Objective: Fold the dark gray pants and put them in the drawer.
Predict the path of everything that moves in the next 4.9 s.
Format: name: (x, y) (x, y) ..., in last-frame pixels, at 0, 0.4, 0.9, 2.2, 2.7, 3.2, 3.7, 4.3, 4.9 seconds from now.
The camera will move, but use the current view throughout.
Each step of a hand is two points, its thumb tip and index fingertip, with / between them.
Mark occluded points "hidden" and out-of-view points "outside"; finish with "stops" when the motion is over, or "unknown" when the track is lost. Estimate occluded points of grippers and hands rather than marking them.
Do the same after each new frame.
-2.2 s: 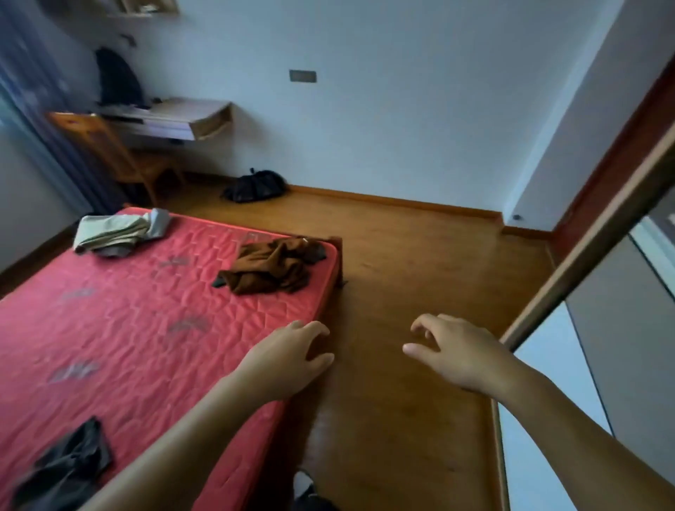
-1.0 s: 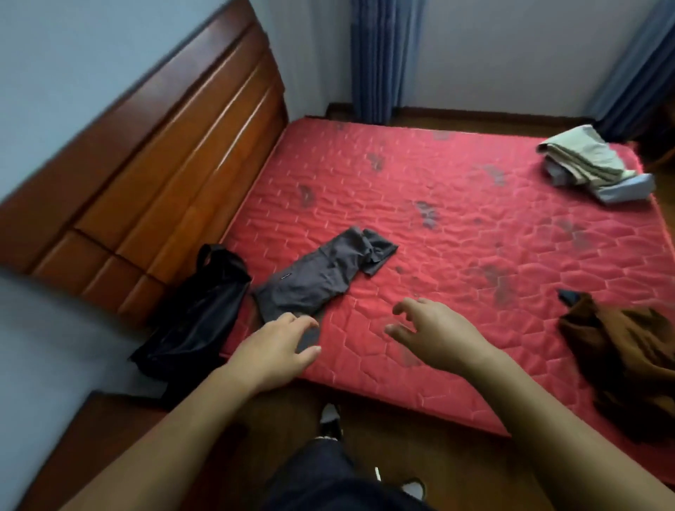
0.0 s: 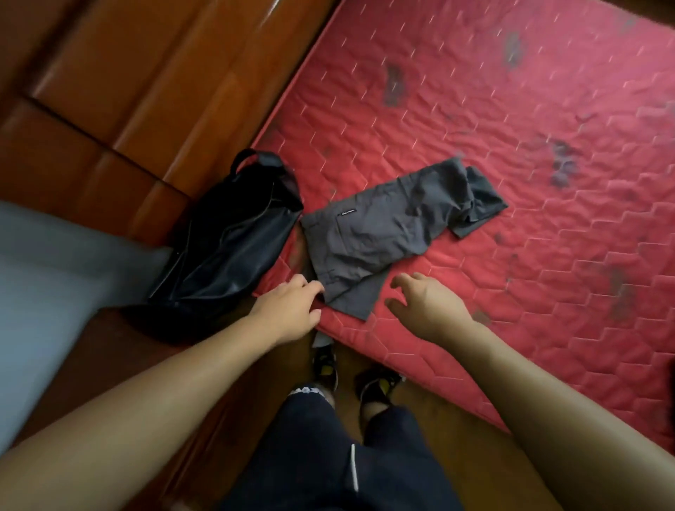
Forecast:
dark gray pants: (395, 227) (393, 220) (393, 224) (482, 227) (552, 253) (636, 267) (642, 187) outside outside
left hand: (322, 309)/(323, 287) (327, 292)/(309, 278) (341, 298)/(341, 292) outside outside outside outside unknown
right hand: (387, 302)/(395, 287) (345, 272)/(336, 260) (335, 280)/(328, 272) outside/(660, 250) outside outside outside unknown

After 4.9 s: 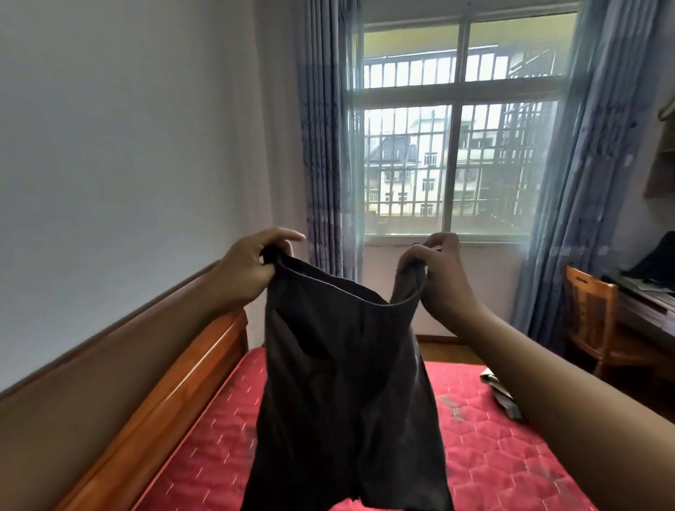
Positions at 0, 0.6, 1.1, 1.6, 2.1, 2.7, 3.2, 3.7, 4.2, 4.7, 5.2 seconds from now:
dark gray pants: (348, 395) (387, 406) (352, 440) (314, 452) (389, 458) (372, 466) (267, 427) (252, 399) (218, 379) (211, 383) (259, 402)
left hand: (270, 267)/(301, 243) (346, 290)/(358, 274) (327, 324)/(348, 303) (290, 356)/(294, 336) (317, 407)/(347, 357) (329, 367)/(326, 369) (251, 337)/(243, 336) (222, 307)/(224, 304) (203, 280)/(204, 267) (238, 295)/(254, 254) (254, 297)/(253, 293)
right hand: (412, 279)/(403, 272) (369, 294)/(367, 292) (393, 347)/(377, 358) (408, 359)/(396, 370) (408, 334)/(397, 344) (435, 365)/(435, 355) (360, 358)/(358, 363) (335, 308)/(312, 310) (296, 309)/(293, 292) (241, 284)/(253, 249) (288, 354)/(296, 349)

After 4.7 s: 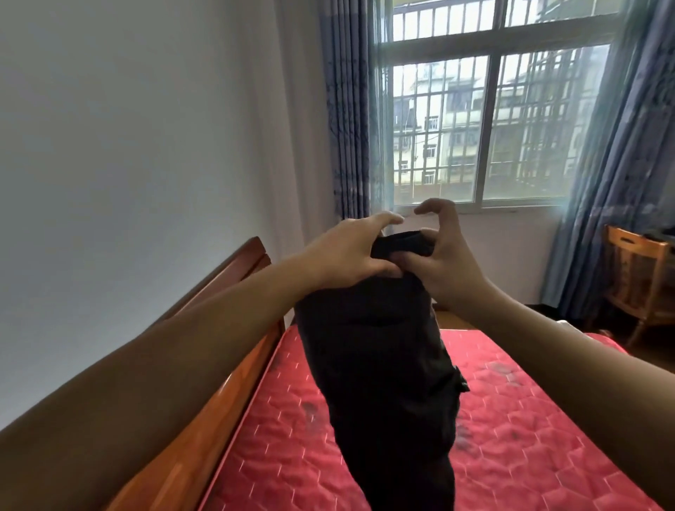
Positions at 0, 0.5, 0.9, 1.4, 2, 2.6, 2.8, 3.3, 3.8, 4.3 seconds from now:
dark gray pants: (385, 374) (433, 391) (405, 379) (358, 358) (339, 371) (372, 386) (387, 389) (384, 409) (374, 416) (442, 434)
left hand: (401, 272)/(405, 224) (408, 274)/(408, 270) (388, 242)/(390, 236) (347, 238)/(356, 233) (326, 253)/(332, 245) (311, 265)/(320, 259) (331, 263)/(337, 258) (401, 283)/(405, 279) (376, 276)/(380, 271) (391, 336)/(395, 313)
right hand: (396, 259)/(414, 218) (451, 336)/(449, 330) (471, 378)/(470, 381) (440, 357)/(433, 365) (416, 365)/(406, 359) (456, 377)/(443, 370) (466, 387)/(469, 390) (417, 344)/(420, 344) (449, 440)/(435, 424) (480, 326)/(473, 307)

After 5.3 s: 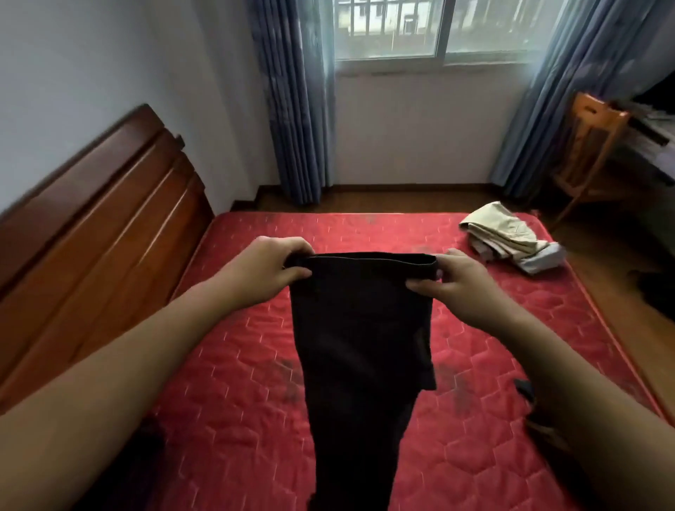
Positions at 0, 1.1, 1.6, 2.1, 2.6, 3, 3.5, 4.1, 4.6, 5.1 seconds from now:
dark gray pants: (361, 374) (347, 348) (350, 374) (347, 395) (348, 410) (348, 394) (346, 349) (348, 358) (350, 368) (351, 385)
left hand: (307, 273)/(316, 258) (324, 357)/(317, 342) (327, 471)/(319, 460) (325, 481)/(328, 468) outside/(324, 503) (322, 509)/(323, 486) (315, 392)/(312, 390) (334, 413)/(333, 407) (331, 447)/(334, 439) (332, 425)/(331, 422)
right hand: (408, 283)/(401, 270) (367, 348)/(371, 343) (371, 457)/(379, 452) (362, 470)/(359, 467) outside/(376, 497) outside/(365, 508) (368, 399)/(371, 400) (362, 413)/(371, 404) (365, 446)/(372, 441) (361, 428)/(364, 425)

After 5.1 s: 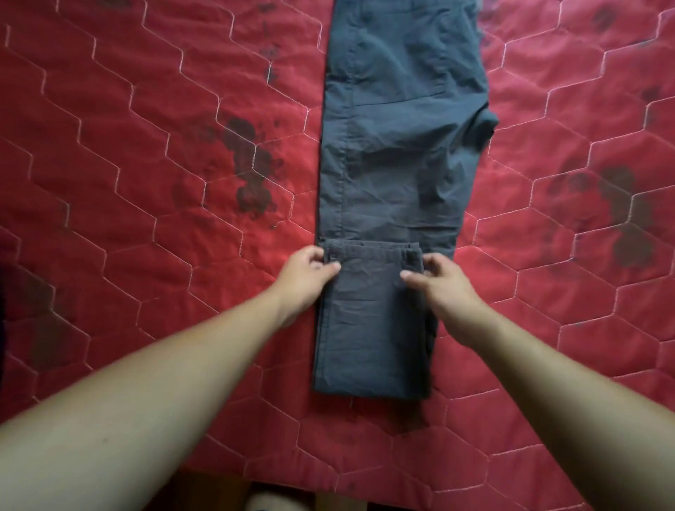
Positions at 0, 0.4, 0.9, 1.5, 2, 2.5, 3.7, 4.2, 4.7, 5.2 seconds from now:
dark gray pants: (392, 190) (395, 169) (395, 126) (399, 127) (398, 137) (395, 143) (398, 154) (396, 188) (391, 226) (389, 227)
left hand: (338, 264)/(338, 259) (345, 276)/(336, 259) (349, 70)/(328, 33) (334, 104)/(327, 107) (380, 118)/(375, 72) (384, 82)/(377, 40) (343, 271)/(322, 229) (324, 316)/(317, 302) (331, 268)/(320, 238) (337, 241)/(337, 230)
right hand: (397, 275)/(405, 271) (401, 270)/(406, 272) (426, 53)/(447, 50) (484, 118)/(488, 126) (416, 120)/(438, 82) (401, 88)/(417, 46) (395, 268)/(431, 229) (402, 332)/(399, 322) (402, 282)/(399, 278) (403, 251)/(395, 242)

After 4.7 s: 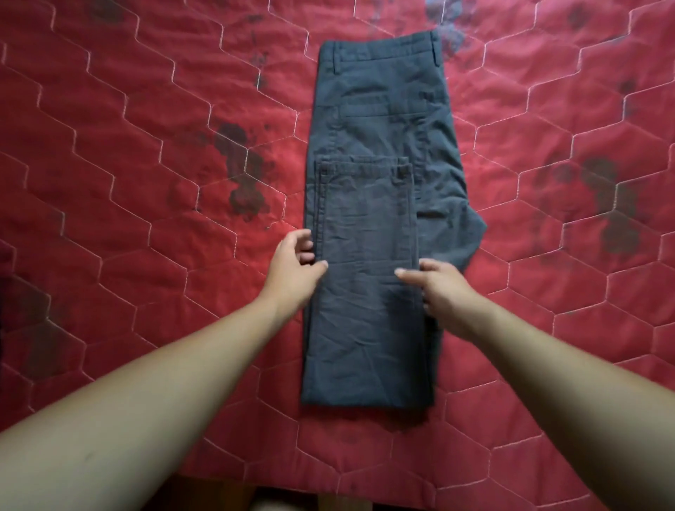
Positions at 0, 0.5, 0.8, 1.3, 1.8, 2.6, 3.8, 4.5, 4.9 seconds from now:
dark gray pants: (382, 221) (380, 224) (378, 223) (381, 203) (382, 195) (382, 190) (384, 193) (381, 164) (380, 129)
left hand: (325, 266)/(313, 237) (329, 238)/(329, 228) (333, 182)/(335, 177) (330, 89)/(329, 85) (337, 69)/(328, 61) (366, 131)/(361, 91) (333, 343)/(350, 292) (303, 206)/(309, 200) (316, 93)/(307, 82)
right hand: (395, 276)/(392, 272) (395, 247)/(387, 238) (396, 189)/(388, 187) (396, 96)/(394, 102) (408, 67)/(415, 70) (399, 141)/(406, 109) (404, 348)/(388, 301) (412, 270)/(419, 242) (435, 112)/(427, 112)

